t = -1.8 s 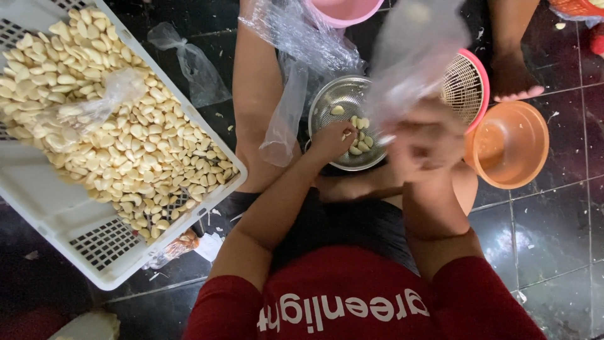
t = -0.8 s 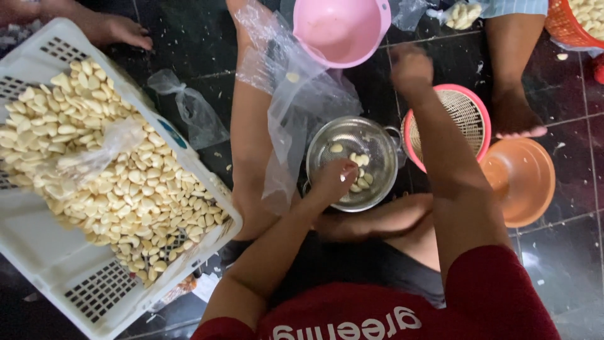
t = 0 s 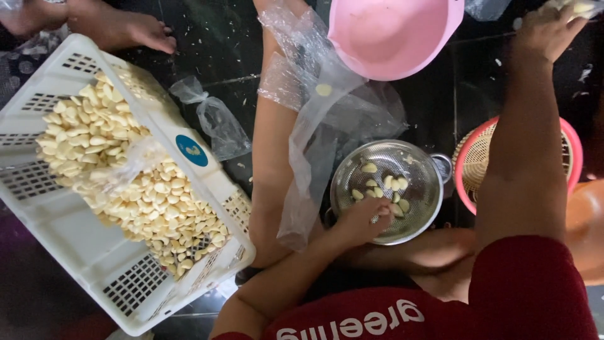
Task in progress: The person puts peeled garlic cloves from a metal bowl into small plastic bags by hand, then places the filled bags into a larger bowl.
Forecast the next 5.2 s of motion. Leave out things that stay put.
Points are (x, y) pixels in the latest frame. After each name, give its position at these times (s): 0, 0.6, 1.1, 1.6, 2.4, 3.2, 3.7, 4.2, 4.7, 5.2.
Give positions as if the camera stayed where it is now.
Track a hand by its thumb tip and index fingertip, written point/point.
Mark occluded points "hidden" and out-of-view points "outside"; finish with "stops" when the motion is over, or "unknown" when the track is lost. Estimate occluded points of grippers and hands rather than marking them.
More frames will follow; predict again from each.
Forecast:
empty clear plastic bag: (311, 132) (311, 132) (311, 132) (311, 132) (311, 132) (325, 168) (383, 322) outside (259, 231) (199, 316)
small plastic garlic bag: (569, 9) (374, 232) (363, 258) (372, 259) (366, 263) (361, 226) (372, 233) (368, 248) (370, 228) (370, 242)
left hand: (392, 216)/(392, 209) (373, 211)/(368, 182) (364, 220)/(374, 207) (384, 247)/(380, 226) (378, 233)/(375, 207) (391, 206)/(383, 184) (389, 216)/(381, 194) (378, 224)/(369, 217) (382, 210)/(378, 192) (380, 206)/(378, 182)
right hand: (524, 16)/(540, 13) (401, 188)/(403, 183) (369, 222)/(383, 205) (411, 197)/(403, 202) (400, 204)/(416, 195) (310, 175)/(324, 143) (419, 282)/(417, 242) (428, 277)/(442, 242) (318, 133)/(353, 81) (391, 203)/(406, 183)

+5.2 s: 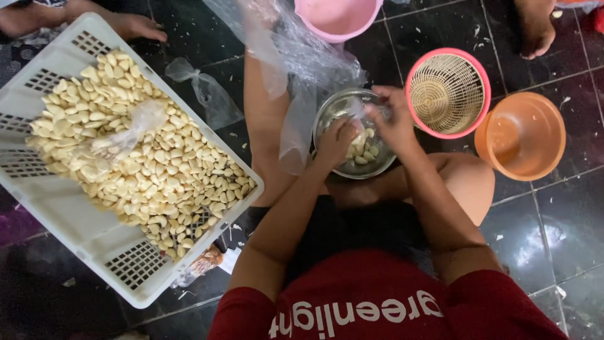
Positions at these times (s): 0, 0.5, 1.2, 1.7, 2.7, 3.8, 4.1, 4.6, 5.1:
small plastic garlic bag: (357, 135) (358, 141) (355, 148) (359, 144) (405, 140) (394, 135) (397, 133) (397, 131) (398, 127)
left hand: (358, 122)/(352, 118) (361, 130)/(356, 135) (353, 130)/(363, 144) (355, 130)/(360, 127) (343, 134)/(334, 128) (338, 135)/(329, 128) (337, 134)/(331, 126) (337, 134)/(335, 125) (337, 135)/(336, 125)
right hand: (366, 106)/(373, 86) (383, 100)/(373, 105) (411, 96)/(408, 92) (368, 147)/(375, 133) (408, 142)/(422, 123) (413, 135)/(423, 116) (415, 138)/(430, 109) (431, 119)/(433, 110) (439, 117)/(439, 120)

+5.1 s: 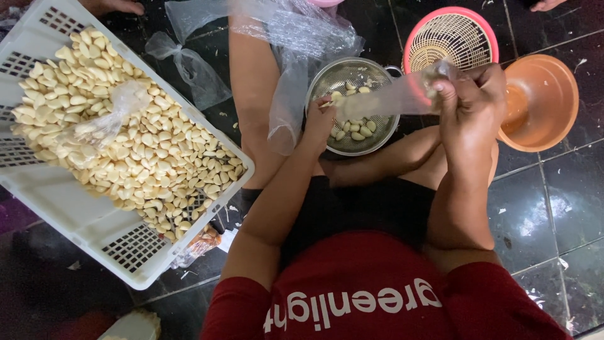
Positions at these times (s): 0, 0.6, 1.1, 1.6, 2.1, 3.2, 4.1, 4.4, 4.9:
small plastic garlic bag: (396, 97) (397, 98) (393, 73) outside outside outside stops
small plastic garlic bag: hidden hidden hidden hidden outside outside outside (357, 60) (350, 103)
left hand: (332, 108)/(331, 98) (334, 108)/(334, 98) (330, 99)/(332, 109) (337, 104)/(336, 97) (340, 98)/(336, 91) (334, 90)/(318, 73) (338, 90)/(328, 72) (338, 81)/(335, 66) (350, 103)/(345, 92)
right hand: (438, 82)/(438, 86) (438, 77)/(443, 66) (470, 63)/(461, 58) (384, 15)/outside (287, 47)/outside outside outside (360, 86)/(368, 80) (350, 104)/(358, 80)

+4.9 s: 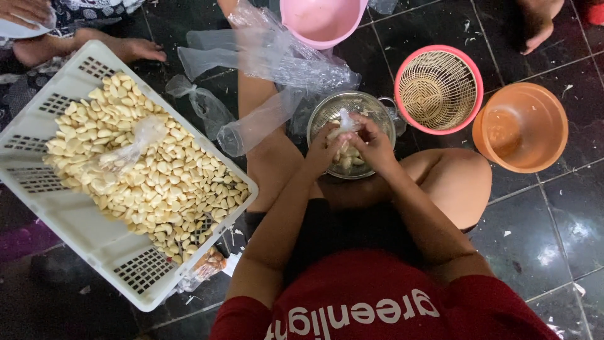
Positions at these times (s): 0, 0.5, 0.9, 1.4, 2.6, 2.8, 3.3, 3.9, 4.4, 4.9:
small plastic garlic bag: (344, 134) (352, 149) (356, 157) (355, 133) (354, 134) (358, 138) (378, 146) (385, 147) (392, 143) (392, 147)
left hand: (345, 134)/(341, 124) (359, 143)/(347, 138) (362, 152)/(356, 151) (339, 124)/(342, 129) (335, 128)/(337, 123) (330, 131)/(330, 129) (340, 142)/(340, 142) (340, 139)/(340, 139) (338, 132)/(343, 147) (331, 131)/(339, 133)
right hand: (345, 135)/(351, 114) (371, 117)/(373, 120) (405, 101)/(407, 108) (384, 119)/(368, 109) (352, 139)/(360, 132) (364, 147)/(371, 137) (393, 162)/(406, 142) (390, 158)/(406, 140) (406, 155)/(414, 142) (403, 154)/(410, 129)

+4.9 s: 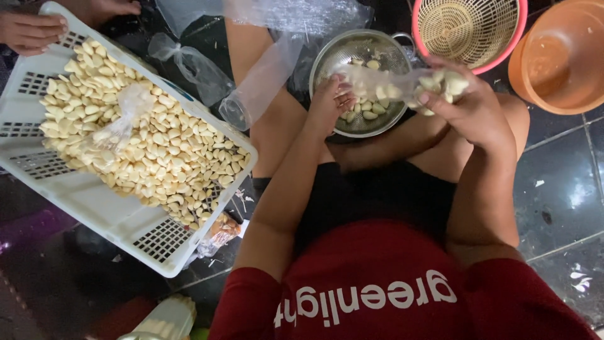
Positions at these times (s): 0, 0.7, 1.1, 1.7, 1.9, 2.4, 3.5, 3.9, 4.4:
small plastic garlic bag: (408, 87) (405, 78) (407, 76) (404, 63) (392, 62) (403, 70) (405, 80) (402, 79) (377, 69)
left hand: (335, 74)/(346, 76) (337, 72)/(348, 72) (341, 72)/(345, 70) (332, 67)/(339, 66) (334, 67)/(338, 69) (338, 68)/(342, 69) outside (327, 67)/(328, 58) (341, 74)/(340, 75)
right hand: (421, 95)/(430, 62) (413, 86)/(424, 66) (414, 84)/(428, 62) (412, 84)/(434, 56) (414, 79)/(430, 60) (424, 72)/(433, 63) (403, 88)/(426, 60) (405, 78)/(428, 51) (403, 55)/(402, 55)

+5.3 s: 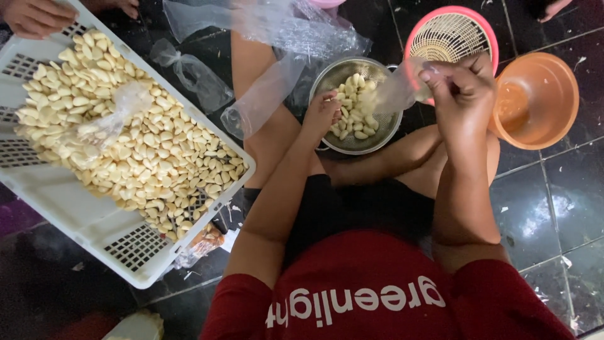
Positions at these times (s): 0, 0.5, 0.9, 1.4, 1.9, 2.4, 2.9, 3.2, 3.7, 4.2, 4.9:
small plastic garlic bag: (401, 87) (395, 86) (353, 115) (326, 99) (307, 86) (280, 21) (260, 7) stops
large steel bowl with bagged garlic: hidden hidden hidden hidden hidden hidden hidden hidden outside outside (295, 126)
left hand: (339, 98)/(335, 85) (339, 97)/(339, 90) (342, 90)/(357, 102) (315, 86)/(346, 101) (295, 81)/(305, 91) (283, 75)/(299, 74) (241, 54)/(255, 47) outside outside (108, 8)/(124, 3) (257, 159)/(269, 151)
right hand: (424, 66)/(429, 62) (427, 66)/(431, 71) (371, 141)/(371, 144) (337, 142)/(343, 119) (318, 128)/(318, 102) (289, 57)/(302, 18) (394, 87)/(415, 62) (393, 77)/(415, 58) (409, 82)/(426, 66) (415, 74)/(435, 57) outside

